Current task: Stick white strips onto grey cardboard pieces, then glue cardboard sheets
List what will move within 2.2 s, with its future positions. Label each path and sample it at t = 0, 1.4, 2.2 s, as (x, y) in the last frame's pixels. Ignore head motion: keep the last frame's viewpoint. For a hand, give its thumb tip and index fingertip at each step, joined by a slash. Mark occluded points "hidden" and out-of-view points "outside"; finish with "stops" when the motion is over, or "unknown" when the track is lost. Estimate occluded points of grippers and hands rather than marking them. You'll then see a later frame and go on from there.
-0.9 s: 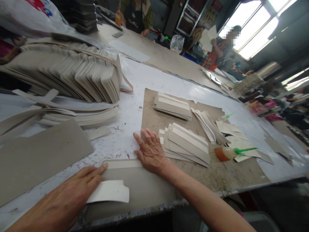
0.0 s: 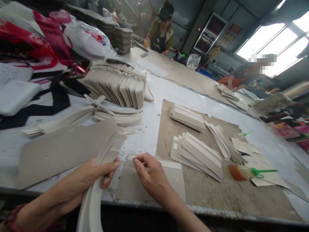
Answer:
bundle of white strips: (97, 187) (122, 211) (125, 205)
left hand: (122, 161)/(110, 176) (112, 208)/(124, 206) (120, 197)/(129, 195)
right hand: (136, 161)/(133, 163) (150, 175)/(152, 181) (150, 173)/(152, 178)

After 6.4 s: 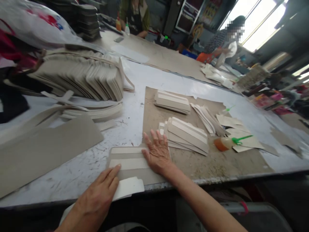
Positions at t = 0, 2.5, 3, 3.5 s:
grey cardboard piece: (46, 153) (16, 157) (81, 156) (133, 171)
bundle of white strips: (118, 191) hidden hidden (85, 207)
right hand: (141, 150)/(143, 135) (90, 133)/(91, 133) (134, 138)/(135, 144) (168, 161)/(167, 162)

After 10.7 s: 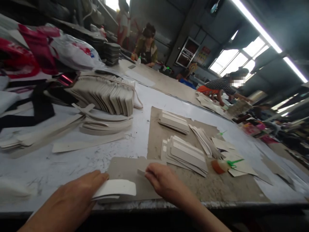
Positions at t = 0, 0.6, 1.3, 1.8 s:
bundle of white strips: (106, 190) (108, 188) (110, 187) (111, 186)
white strip: (145, 173) (142, 165) (143, 164) (147, 166)
left hand: (95, 189)/(105, 189) (97, 180)/(117, 172) stops
right hand: (148, 174)/(147, 180) (123, 160)/(125, 163) stops

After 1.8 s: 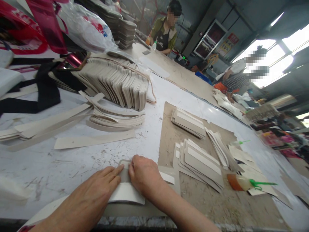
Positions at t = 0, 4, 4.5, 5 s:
bundle of white strips: (117, 195) (117, 186) hidden hidden
white strip: (158, 175) (150, 167) stops
left hand: (101, 186)/(122, 178) (100, 182)/(117, 169) unknown
right hand: (131, 166)/(132, 165) (156, 153)/(162, 137) unknown

